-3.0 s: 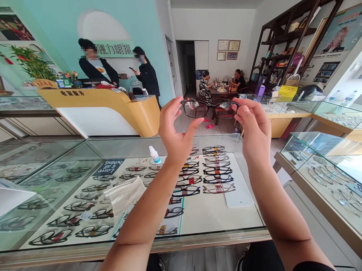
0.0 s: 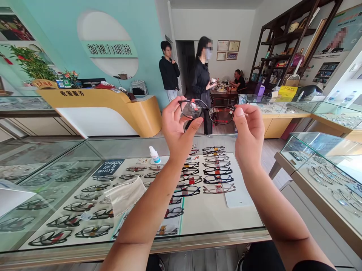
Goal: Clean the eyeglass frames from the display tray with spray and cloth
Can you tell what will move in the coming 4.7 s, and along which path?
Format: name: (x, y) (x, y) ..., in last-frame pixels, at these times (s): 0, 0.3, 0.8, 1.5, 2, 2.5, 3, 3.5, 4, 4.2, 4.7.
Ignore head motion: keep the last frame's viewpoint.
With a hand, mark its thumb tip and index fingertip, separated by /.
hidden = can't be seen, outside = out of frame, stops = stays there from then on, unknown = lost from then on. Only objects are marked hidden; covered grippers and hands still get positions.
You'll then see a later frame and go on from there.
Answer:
black-framed eyeglasses: (207, 111) (208, 112) (212, 117) (202, 157) (202, 156) (202, 157) (205, 160) (206, 162) (204, 157) (201, 154) (219, 188)
left hand: (201, 125)/(179, 98) (203, 122)/(183, 99) (208, 129)/(175, 101) (198, 161)/(181, 146) (199, 163)/(183, 148) (199, 162)/(185, 146) (206, 168)/(200, 153) (208, 172)/(201, 151) (207, 163)/(206, 165) (205, 161)/(203, 161) (218, 181)/(217, 184)
right hand: (237, 109)/(236, 111) (240, 108)/(236, 116) (241, 107)/(228, 105) (222, 151)/(219, 147) (223, 153)/(213, 152) (224, 153)/(217, 151) (212, 163)/(211, 165) (211, 166)/(211, 168) (206, 163)/(203, 162) (206, 166)/(201, 164) (254, 134)/(262, 149)

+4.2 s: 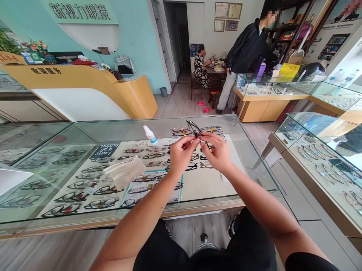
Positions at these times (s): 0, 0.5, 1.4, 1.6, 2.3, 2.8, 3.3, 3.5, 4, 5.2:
black-framed eyeglasses: (196, 131) (213, 162) (217, 171) stops
clear pink-framed eyeglasses: (210, 165) (210, 165) (210, 165) (219, 163) (212, 128) (201, 132) (200, 130) (200, 130) (204, 130) (205, 130)
left hand: (200, 138)/(198, 140) (213, 157)/(212, 159) (216, 168)/(216, 169) (214, 162)/(215, 163) (210, 133)/(205, 134) (200, 135)/(197, 137) (200, 135)/(197, 136) (200, 135)/(197, 136) (199, 137)/(197, 138) (202, 136)/(200, 138)
right hand: (201, 143)/(196, 141) (250, 111)/(257, 127) (238, 117)/(246, 129) (238, 117)/(247, 129) (228, 118)/(237, 133) (203, 141)/(203, 142) (207, 136)/(209, 140) (211, 133)/(213, 136) (229, 122)/(228, 123) (215, 137)/(212, 127)

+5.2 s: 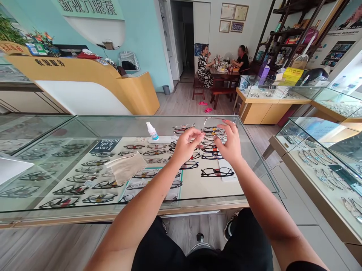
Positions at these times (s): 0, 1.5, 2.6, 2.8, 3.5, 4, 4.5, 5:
clear pink-framed eyeglasses: (208, 129) (222, 127) (210, 132) (206, 136) (210, 132) (214, 130) (220, 126) (219, 128)
small white spray bottle: (153, 132) (153, 132) (182, 135) (186, 138) (194, 141) (191, 137) (167, 134) (153, 131)
left hand: (205, 135)/(202, 137) (173, 123)/(169, 116) (175, 117)/(186, 141) (188, 124)/(191, 144) (198, 131)/(196, 146) (192, 129)/(194, 143) unknown
right hand: (217, 137)/(215, 127) (210, 138)/(206, 134) (207, 142)/(200, 144) (205, 143)/(198, 147) (210, 136)/(202, 140) (215, 132)/(205, 136) (222, 128)/(213, 130) (221, 128)/(212, 132)

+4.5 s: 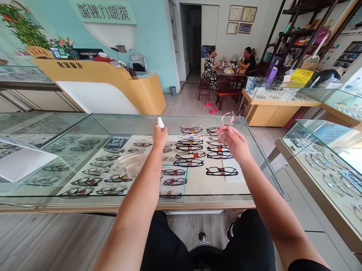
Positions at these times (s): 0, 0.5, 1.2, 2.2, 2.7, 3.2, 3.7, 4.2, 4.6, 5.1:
clear pink-framed eyeglasses: (226, 126) (225, 128) (222, 130) (220, 126) (212, 130) (207, 136) stops
small white spray bottle: (175, 132) (161, 130) stops
beige cleaning cloth: (133, 163) (133, 163) (136, 164) (186, 136) (204, 125) (205, 125) (202, 129) (204, 130) (209, 131) (209, 132)
right hand: (228, 128)/(218, 130) (227, 128)/(218, 132) (224, 132)/(217, 134) (221, 127)/(212, 133) (212, 132)/(204, 141) (206, 137)/(202, 146) (204, 140)/(201, 150) (206, 141)/(201, 151) stops

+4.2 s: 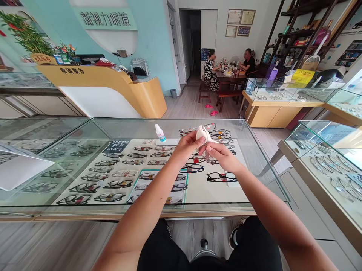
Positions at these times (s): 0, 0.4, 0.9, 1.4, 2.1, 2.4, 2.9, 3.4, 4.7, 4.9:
beige cleaning cloth: (203, 136) (209, 137) (208, 138) (208, 141) (208, 138) (207, 140) (209, 139) (210, 138) (208, 142) (209, 141)
left hand: (205, 137)/(204, 137) (208, 141)/(211, 136) (209, 142)/(208, 137) (208, 137)/(206, 138) (210, 142)/(206, 139) (201, 132)/(203, 142) (204, 143)/(207, 135) (210, 145)/(210, 143) (205, 136)/(203, 142) (203, 136)/(204, 142)

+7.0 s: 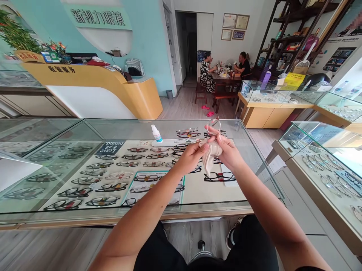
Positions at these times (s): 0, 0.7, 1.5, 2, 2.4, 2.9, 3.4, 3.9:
beige cleaning cloth: (213, 152) (203, 150) (205, 148) (207, 153) (208, 152) (208, 154) stops
left hand: (212, 145)/(215, 149) (203, 137)/(202, 148) (215, 148)/(211, 146) (212, 143)/(210, 145) (206, 139)/(203, 152) (214, 144)/(210, 143) (206, 138)/(206, 145) (210, 141)/(209, 144)
right hand: (218, 135)/(208, 143) (208, 142)/(201, 136) (211, 139)/(210, 143) (210, 140)/(208, 144) (211, 140)/(211, 143) (211, 138)/(210, 142) (206, 142)/(209, 142) (211, 139)/(209, 145)

